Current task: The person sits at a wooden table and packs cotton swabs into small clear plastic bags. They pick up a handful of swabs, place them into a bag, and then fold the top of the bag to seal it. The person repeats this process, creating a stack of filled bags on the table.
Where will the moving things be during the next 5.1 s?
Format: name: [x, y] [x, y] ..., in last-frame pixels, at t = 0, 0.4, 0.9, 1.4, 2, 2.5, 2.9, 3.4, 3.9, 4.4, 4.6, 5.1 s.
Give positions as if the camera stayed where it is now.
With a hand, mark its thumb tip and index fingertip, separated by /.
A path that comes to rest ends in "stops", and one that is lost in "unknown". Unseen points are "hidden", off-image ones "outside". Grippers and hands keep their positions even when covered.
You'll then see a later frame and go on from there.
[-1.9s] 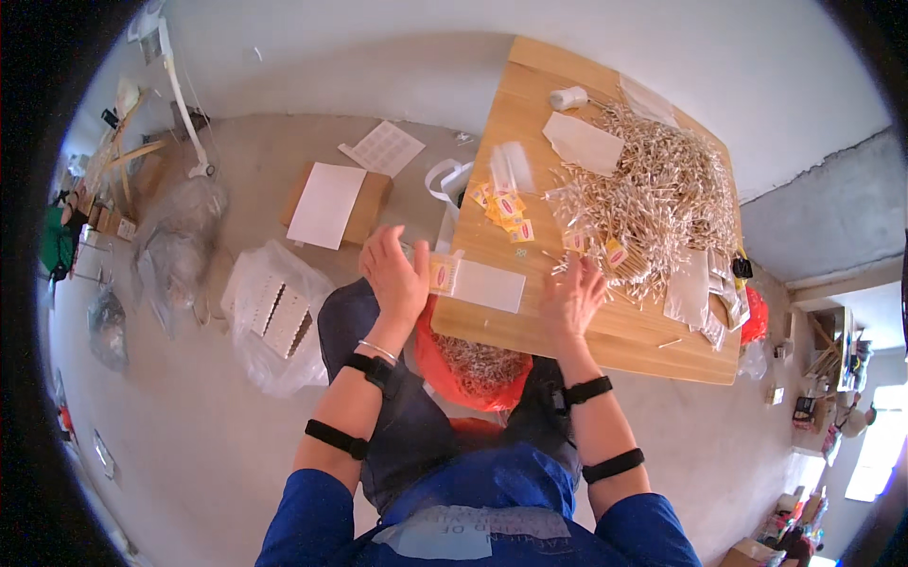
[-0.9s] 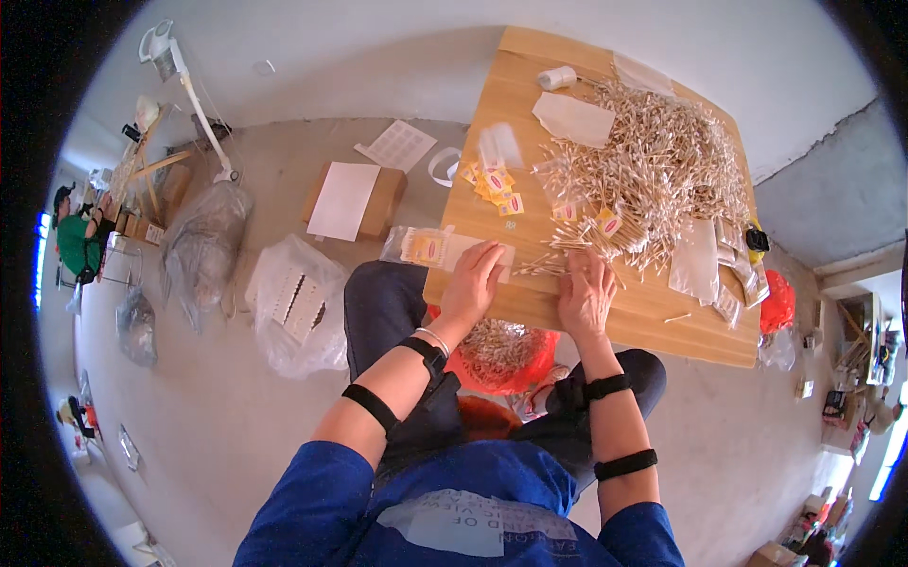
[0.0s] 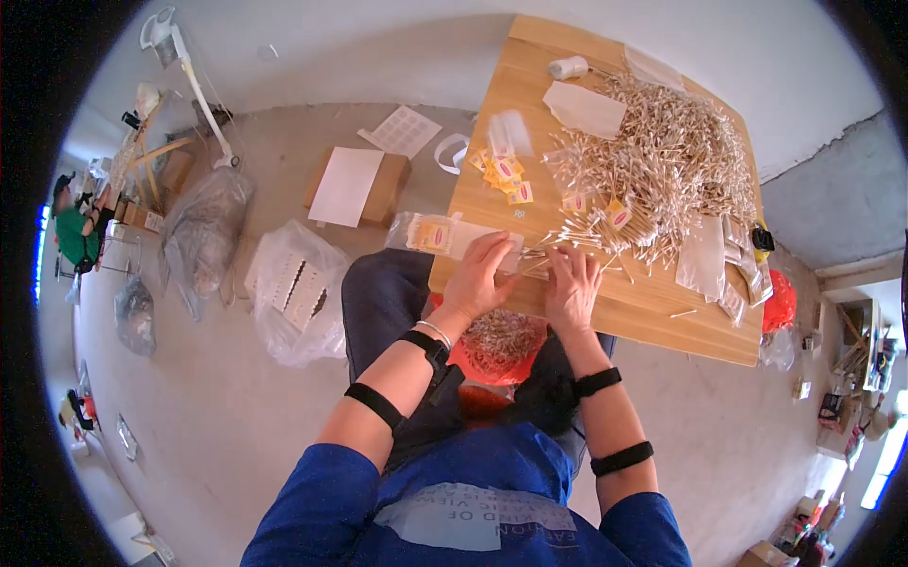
bunch of cotton swabs: [539, 259] [538, 257] [529, 259] [531, 258] [532, 261] [535, 261] [531, 258] stops
left hand: [513, 273]/[511, 243] [516, 273]/[510, 262] [511, 272]/[512, 250] [513, 272]/[509, 239] [516, 272]/[519, 243] [518, 271]/[518, 240] [517, 274]/[518, 248] [517, 272]/[517, 240] [516, 271]/[519, 246] [514, 269]/[517, 256] [514, 268]/[515, 252] [524, 271]/[522, 249]
right hand: [549, 274]/[545, 248] [562, 251]/[562, 240] [550, 270]/[549, 261] [553, 250]/[555, 241] [565, 268]/[566, 254] [560, 258]/[561, 252] [546, 245]/[546, 236] [531, 249]/[531, 241] [589, 290]/[592, 269] [600, 275]/[604, 268] [571, 263]/[577, 257] [547, 269]/[565, 255]

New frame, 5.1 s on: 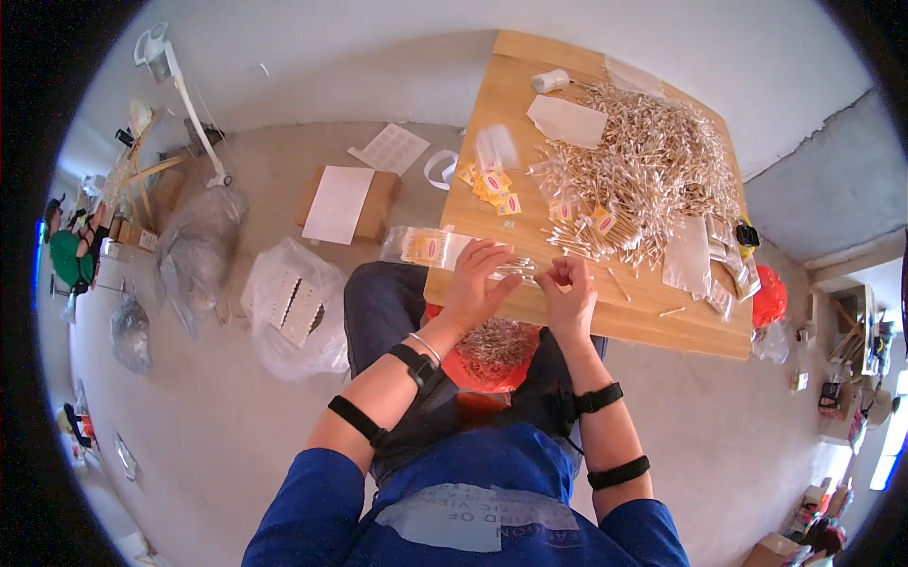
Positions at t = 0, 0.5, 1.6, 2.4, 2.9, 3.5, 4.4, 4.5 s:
bunch of cotton swabs: [516, 268] [515, 269] [515, 269] [494, 257] [487, 256] [486, 256] [499, 263] [499, 263]
left hand: [515, 279]/[512, 258] [527, 278]/[525, 277] [482, 309]/[478, 298] [493, 279]/[474, 235] [473, 267]/[472, 235] [472, 265]/[471, 234] [480, 250]/[479, 227] [478, 249]/[478, 226]
right hand: [537, 276]/[553, 262] [528, 297]/[531, 294] [576, 282]/[579, 279] [514, 265]/[516, 238] [482, 285]/[509, 238] [483, 276]/[510, 230] [522, 256]/[527, 233] [519, 256]/[522, 232]

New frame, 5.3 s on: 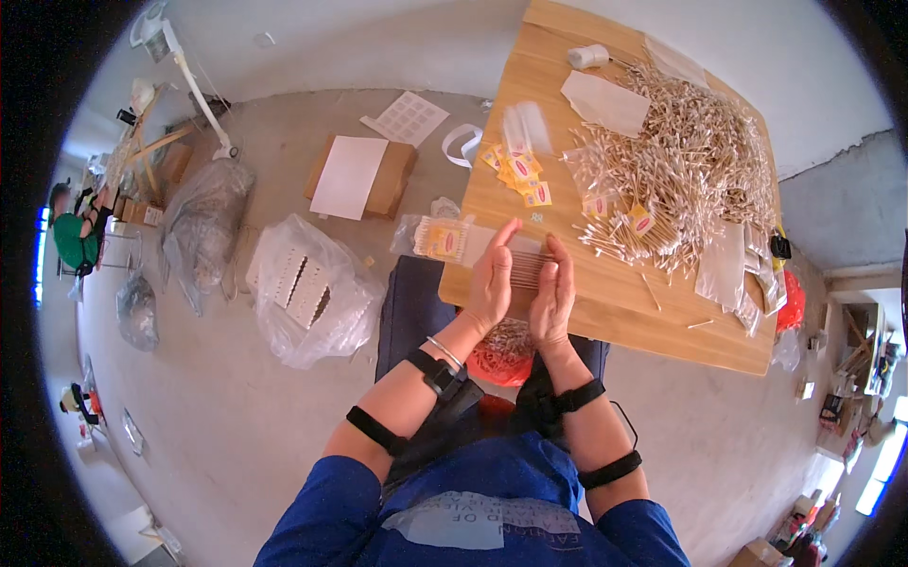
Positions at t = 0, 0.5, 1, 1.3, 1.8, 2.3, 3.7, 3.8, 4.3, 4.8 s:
single cotton swab: [651, 292] [651, 292] [651, 292] [651, 292] [605, 273] [553, 252] hidden hidden hidden hidden
left hand: [502, 249]/[512, 221] [485, 241]/[504, 216] [490, 244]/[509, 215] [492, 244]/[509, 218] [482, 241]/[501, 217] [483, 242]/[498, 218] [503, 244]/[514, 222] [502, 240]/[514, 221] [508, 311]/[514, 284] [513, 309]/[516, 280]
right hand: [553, 262]/[549, 241] [537, 268]/[555, 236] [498, 298]/[533, 251] [498, 298]/[530, 253] [623, 291]/[646, 273] [557, 251]/[562, 248] [499, 302]/[539, 249] [498, 304]/[539, 248] [510, 307]/[541, 245] [517, 303]/[540, 244]

